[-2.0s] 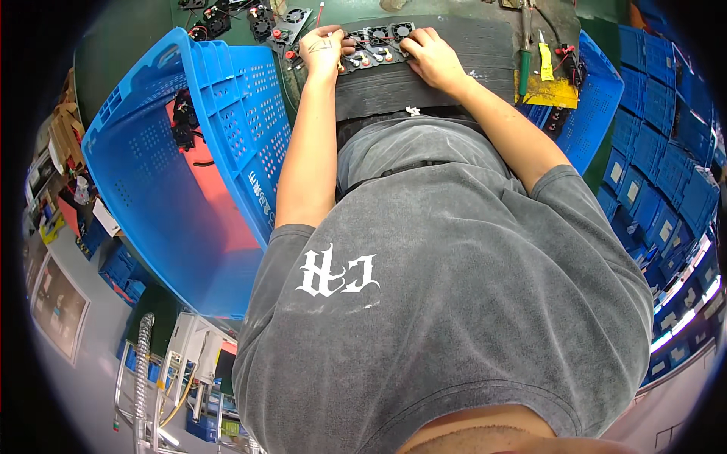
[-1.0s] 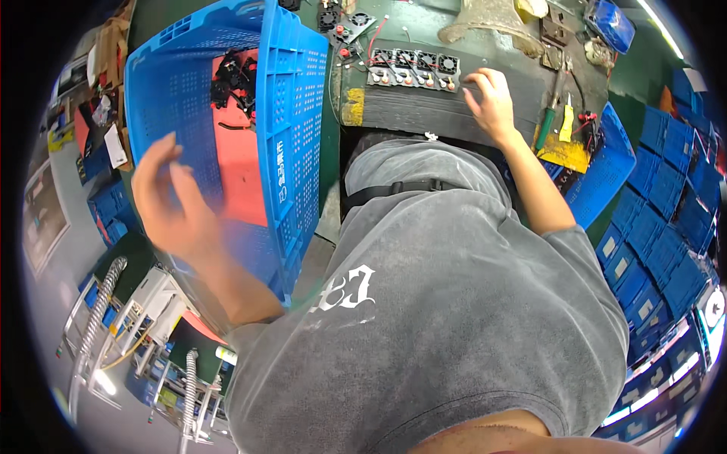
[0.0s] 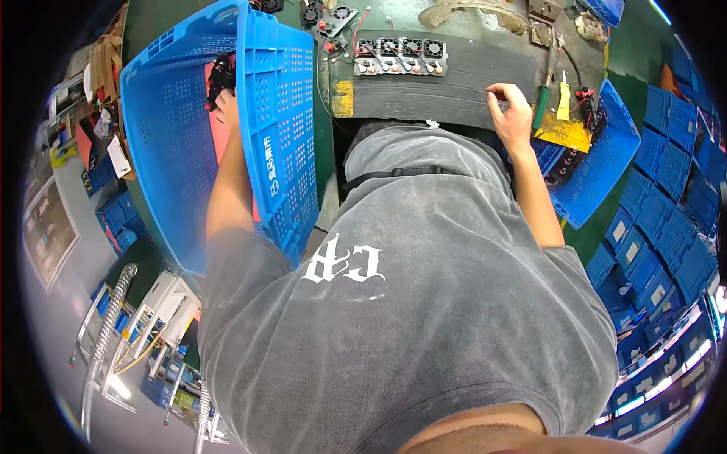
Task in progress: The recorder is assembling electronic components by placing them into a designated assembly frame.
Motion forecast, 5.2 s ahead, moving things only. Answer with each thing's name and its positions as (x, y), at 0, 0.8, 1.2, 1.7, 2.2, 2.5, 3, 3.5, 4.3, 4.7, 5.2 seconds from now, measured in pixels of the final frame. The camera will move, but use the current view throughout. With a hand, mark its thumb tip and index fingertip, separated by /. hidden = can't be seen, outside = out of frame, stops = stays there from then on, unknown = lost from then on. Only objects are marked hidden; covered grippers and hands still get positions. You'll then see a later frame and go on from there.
black fan module with red wire: hidden (235, 146) (466, 102) (495, 117) (479, 90) (466, 68) (452, 58) stops
left hand: (249, 92)/(238, 92) (219, 150)/(212, 160) (445, 107)/(438, 100) (483, 109)/(492, 101) (436, 81)/(431, 78) (403, 43)/(400, 44) (397, 33)/(390, 30) (393, 35)/(386, 33) (204, 134)/(194, 111) (218, 131)/(204, 119) (238, 84)/(209, 80)
right hand: (491, 94)/(492, 89) (481, 89)/(479, 83) (492, 125)/(485, 112) (502, 137)/(508, 108) (485, 117)/(485, 97) (467, 91)/(466, 73) (450, 83)/(449, 64) (449, 81)/(443, 61) (458, 79)/(459, 60) (483, 84)/(484, 75) (504, 96)/(504, 88)

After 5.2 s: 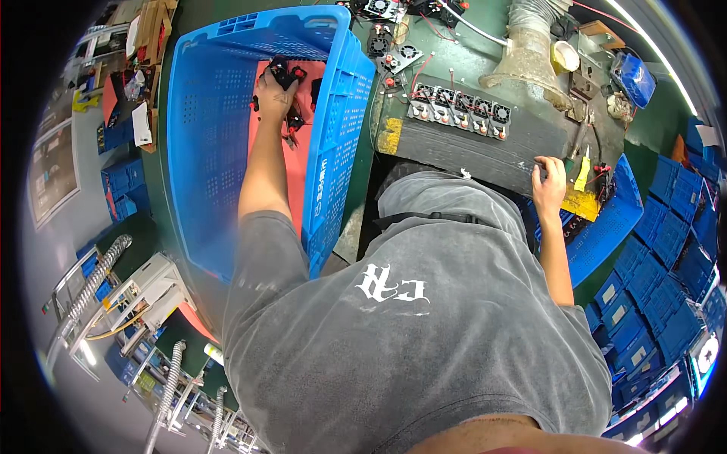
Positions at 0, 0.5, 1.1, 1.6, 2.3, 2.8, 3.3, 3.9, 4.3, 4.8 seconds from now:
black fan module with red wire: (282, 75) (272, 72) (278, 131) (490, 250) (548, 198) (545, 197) (540, 172) (522, 126) stops
left hand: (297, 81)/(269, 67) (284, 77)/(262, 76) (257, 125)/(255, 103) (449, 194)/(452, 162) (505, 187)/(509, 196) (497, 157)/(492, 156) (490, 146)/(486, 145) (470, 96)/(468, 91) stops
right hand: (537, 167)/(539, 160) (534, 165)/(536, 157) (521, 142)/(519, 131) (499, 235)/(486, 225) (526, 206)/(531, 190) (533, 215)/(534, 199) (525, 188)/(526, 172) (506, 142)/(509, 125) stops

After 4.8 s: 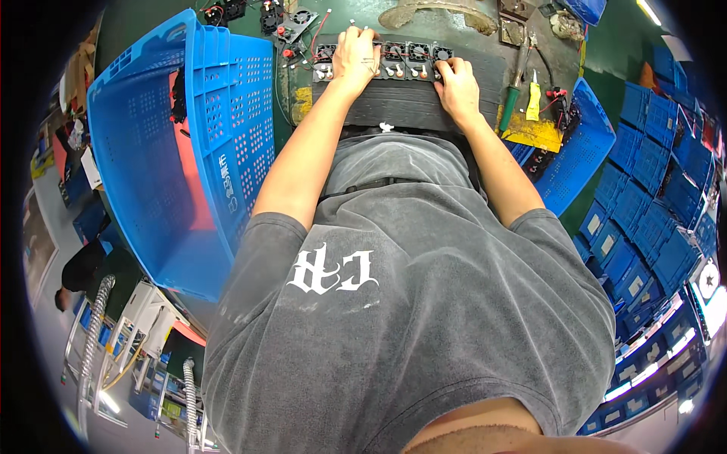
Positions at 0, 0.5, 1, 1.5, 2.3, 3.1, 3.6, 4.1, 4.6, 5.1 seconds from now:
black fan module with red wire: hidden hidden hidden hidden (206, 126) (199, 116) (419, 147) (462, 156) (467, 158) (457, 205)
left hand: (378, 45)/(377, 38) (309, 84)/(307, 70) (106, 167)/(97, 152) (212, 115)/(192, 107) (208, 117)/(204, 118) (160, 148)/(157, 144) (407, 176)/(409, 172) (451, 197)/(450, 188) (458, 148)/(476, 125) (472, 200)/(481, 192)
right hand: (436, 84)/(436, 65) (435, 81)/(434, 63) (437, 83)/(439, 61) (465, 93)/(470, 78) (480, 92)/(483, 79) (445, 87)/(436, 79) (431, 178)/(422, 141) (462, 179)/(464, 158) (484, 179)/(479, 170) (476, 217)/(469, 208)

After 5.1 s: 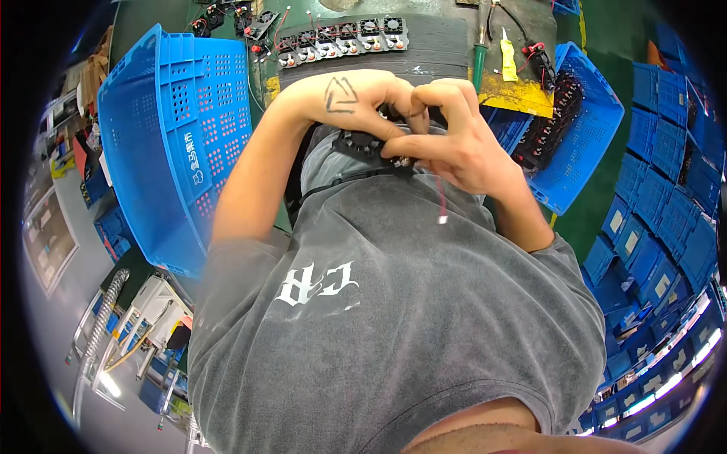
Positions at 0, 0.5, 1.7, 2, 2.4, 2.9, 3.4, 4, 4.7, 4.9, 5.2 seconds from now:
black fan module with red wire: (377, 145) (394, 131) (417, 55) (425, 41) (418, 34) stops
black fan module with red wire: hidden hidden hidden hidden hidden hidden hidden (180, 85) (174, 86) (156, 104) (160, 118)
left hand: (403, 142)/(417, 134) (385, 81)/(398, 89) (357, 55)/(355, 54) (382, 30)/(373, 26) (377, 26)/(371, 24) (363, 30)/(355, 22) (226, 114)/(227, 98) (182, 104)/(181, 99) (180, 88)/(171, 87) (150, 106)/(135, 104) (187, 120)/(140, 111)
right hand: (415, 164)/(395, 148) (429, 164)/(415, 142) (425, 92)/(418, 71) (426, 67)/(423, 49) (420, 55)/(416, 38) (423, 58)/(417, 40) (424, 58)/(420, 38) (443, 47)/(444, 32) (432, 46)/(432, 31) (406, 38)/(405, 24) (289, 81)/(273, 58)

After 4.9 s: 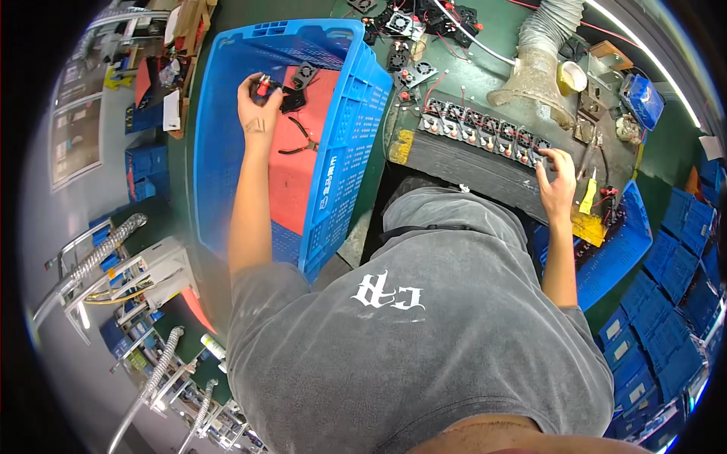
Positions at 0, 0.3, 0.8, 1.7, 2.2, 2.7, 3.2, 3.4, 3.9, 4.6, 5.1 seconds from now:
black fan module with red wire: (282, 91) (359, 150) (521, 217) (557, 207) (553, 163) stops
left hand: (279, 90)/(261, 78) (383, 168)/(370, 144) (523, 227)/(533, 211) (522, 168)/(528, 162) (520, 127)/(518, 121) (511, 122)/(508, 115) (500, 136)/(500, 115) (456, 169)/(458, 146) (245, 163)/(234, 142) (295, 109)/(287, 91) (293, 107)/(286, 99)
right hand: (539, 163)/(543, 151) (496, 200)/(489, 168) (505, 226)/(518, 200) (540, 223)/(549, 208) (550, 175)/(549, 159) (549, 171)/(547, 153) (547, 176)/(553, 160) (557, 184)/(562, 174) (552, 182)/(552, 178) (541, 189)/(540, 183) (526, 192)/(525, 186)

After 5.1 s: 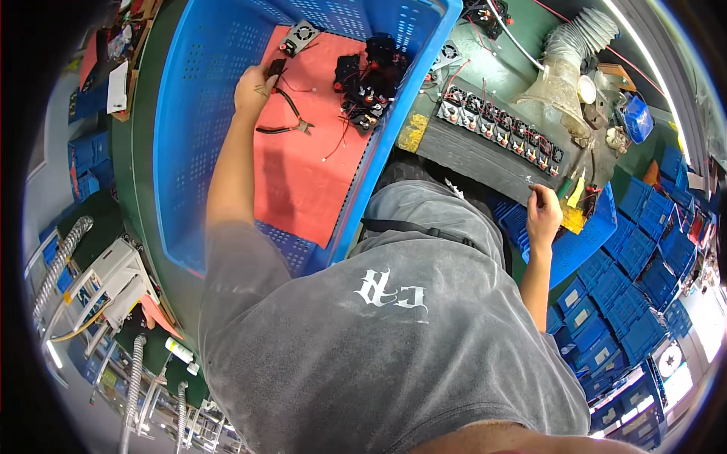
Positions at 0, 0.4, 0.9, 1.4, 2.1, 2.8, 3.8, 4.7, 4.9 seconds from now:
black fan module with red wire: (274, 72) (260, 81) (497, 280) (522, 229) (486, 206) (469, 186) (430, 137) (440, 139) (440, 139)
left hand: (274, 76)/(266, 67) (254, 83)/(258, 73) (467, 287)/(462, 243) (479, 234)/(470, 174) (418, 180)/(420, 169) (417, 154)/(420, 147) (407, 119)/(399, 96) (224, 166)/(224, 136) (274, 62)/(263, 43)
right hand: (536, 192)/(535, 186) (538, 178)/(536, 172) (506, 273)/(511, 256) (517, 243)/(523, 233) (491, 230)/(493, 221) (474, 207)/(472, 197) (424, 150)/(426, 138) (487, 186)/(490, 184) (504, 197)/(506, 195)

